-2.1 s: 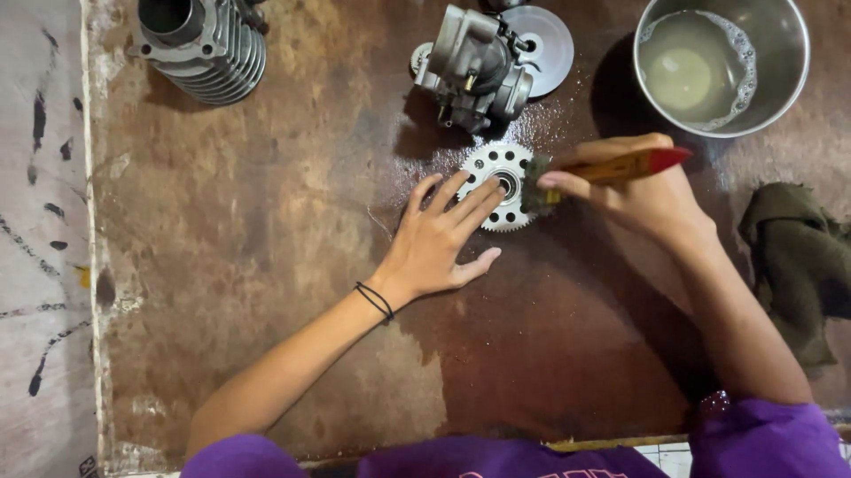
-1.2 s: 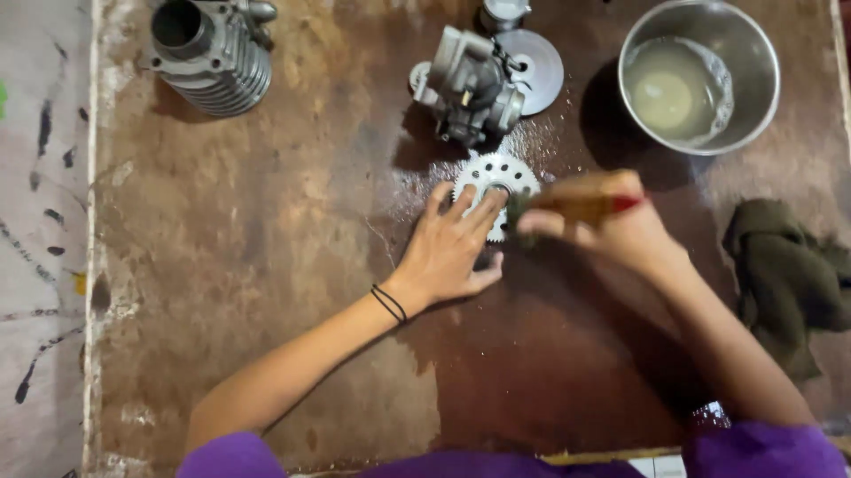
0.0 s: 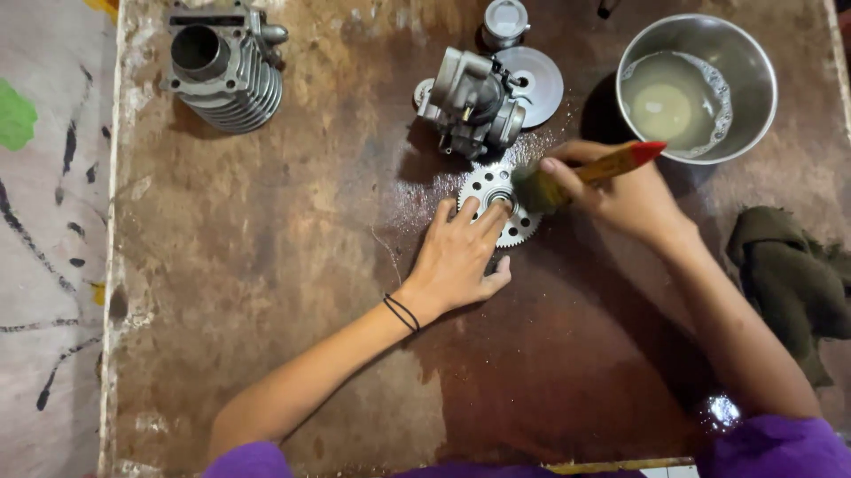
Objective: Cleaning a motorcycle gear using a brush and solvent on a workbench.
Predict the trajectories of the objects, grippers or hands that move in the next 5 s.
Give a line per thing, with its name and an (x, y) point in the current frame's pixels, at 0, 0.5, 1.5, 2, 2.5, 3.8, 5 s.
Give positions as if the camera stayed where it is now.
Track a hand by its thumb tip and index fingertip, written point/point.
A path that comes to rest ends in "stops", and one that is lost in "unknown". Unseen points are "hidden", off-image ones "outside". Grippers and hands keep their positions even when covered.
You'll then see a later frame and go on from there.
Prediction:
paintbrush with red-tipped wooden handle: (586, 173) (557, 166) (552, 159) (553, 157) (546, 164) (546, 166) (559, 211)
right hand: (544, 179)/(548, 173) (528, 158)/(550, 170) (521, 162)/(530, 159) (522, 153)/(528, 150) (515, 172)/(533, 174) (517, 164)/(527, 165) (523, 216)/(539, 217)

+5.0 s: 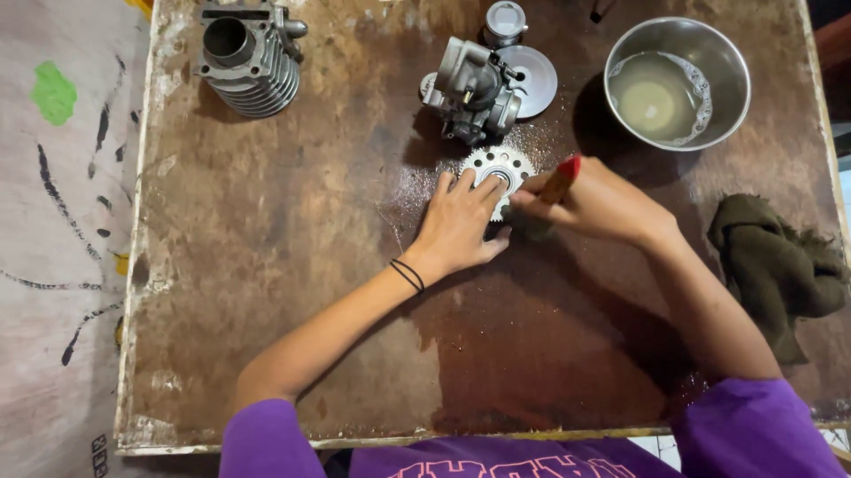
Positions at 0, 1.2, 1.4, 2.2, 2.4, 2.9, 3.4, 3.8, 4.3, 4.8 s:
paintbrush with red-tipped wooden handle: (553, 193) (545, 194) (557, 168) (559, 181) (565, 141) (564, 158) (557, 173) (565, 156) (563, 153) (555, 152)
left hand: (506, 236)/(498, 191) (500, 234)/(497, 186) (501, 231)/(500, 183) (501, 234)/(501, 189) (501, 228)/(499, 193) (501, 230)/(489, 205) (504, 227)/(497, 195) stops
right hand: (520, 196)/(535, 199) (515, 197)/(525, 195) (525, 175)/(541, 179) (526, 190)/(531, 185) (529, 139)/(538, 135) (517, 177)/(537, 175) (512, 186)/(532, 179) (525, 156)/(536, 155) (528, 149)/(533, 141) (518, 152)/(524, 146)

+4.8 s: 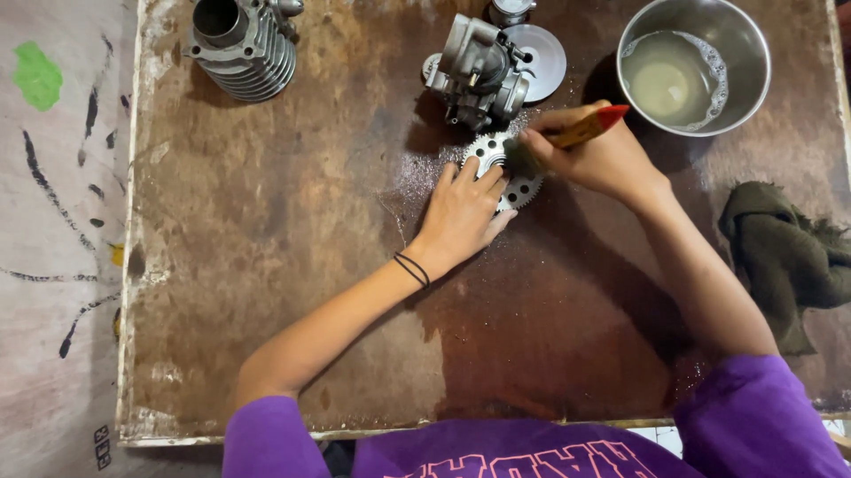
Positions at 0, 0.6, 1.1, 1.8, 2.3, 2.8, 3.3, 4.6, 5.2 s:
paintbrush with red-tipped wooden handle: (565, 137) (555, 154) (575, 126) (570, 125) (578, 135) (576, 157) (573, 145) (517, 224) (503, 232)
left hand: (512, 215)/(500, 187) (512, 216)/(497, 192) (512, 218)/(499, 193) (515, 218)/(502, 189) (511, 219)/(501, 188) (488, 217)/(470, 166) (486, 217)/(469, 171) (478, 218)/(477, 202) (474, 205)/(472, 193)
right hand: (527, 137)/(532, 130) (526, 150)/(529, 143) (532, 138)/(540, 132) (533, 131)/(539, 125) (534, 148)/(537, 138) (546, 189)/(536, 167) (542, 173)/(541, 158) (522, 216)/(514, 188) (508, 229)/(502, 202)

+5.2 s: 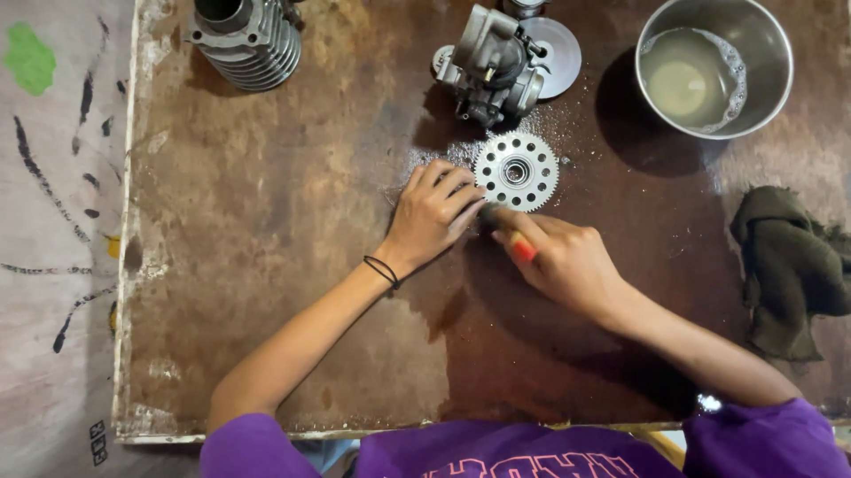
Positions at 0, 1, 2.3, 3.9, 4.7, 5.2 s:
paintbrush with red-tipped wooden handle: (511, 235) (491, 222) (812, 22) hidden hidden (629, 130)
left hand: (480, 205)/(479, 193) (472, 207)/(471, 146) (456, 182)/(469, 147) stops
right hand: (515, 232)/(510, 204) (510, 207)/(495, 182) (800, 37)/(816, 13) unknown

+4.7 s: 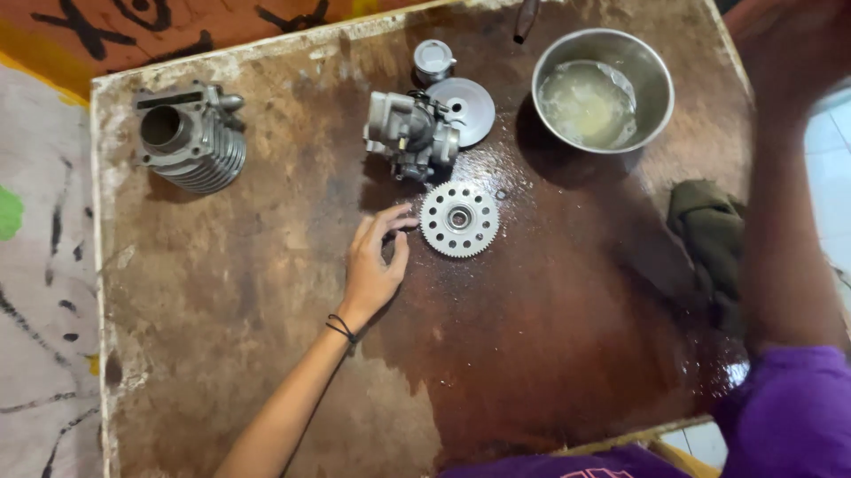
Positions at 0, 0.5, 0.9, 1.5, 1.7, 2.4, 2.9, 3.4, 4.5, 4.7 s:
paintbrush with red-tipped wooden handle: hidden (525, 167) (439, 208) (440, 209) (439, 211) (438, 207) (449, 206) (446, 207) (484, 237) (489, 231)

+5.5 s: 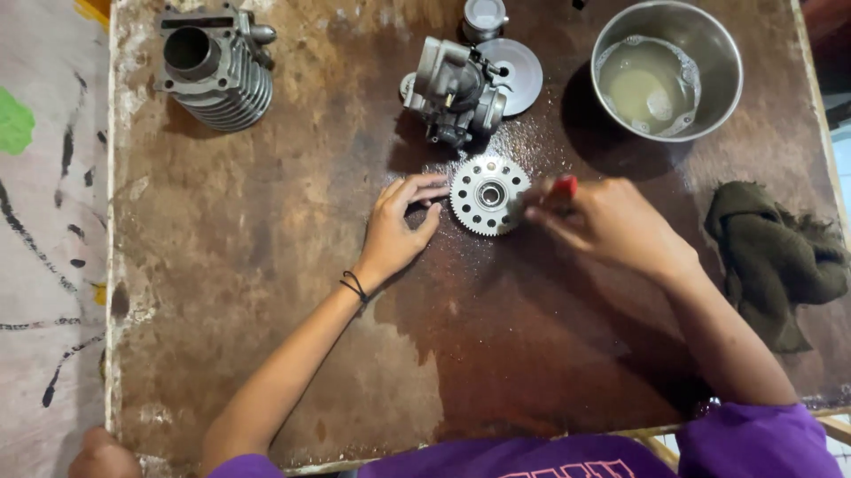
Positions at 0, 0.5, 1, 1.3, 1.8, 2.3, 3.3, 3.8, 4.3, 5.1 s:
paintbrush with red-tipped wooden handle: (547, 198) (555, 163) (546, 137) (545, 135) (532, 156) (503, 190) (491, 155) (508, 167) (499, 154) (528, 178)
right hand: (538, 215)/(535, 200) (544, 187)/(540, 173) (530, 169)/(538, 155) (528, 164)/(534, 151) (515, 193)/(520, 177) (485, 212)/(476, 197) (476, 183)/(475, 171) (481, 175)/(479, 164) (477, 160)/(477, 152) (502, 194)/(503, 184)

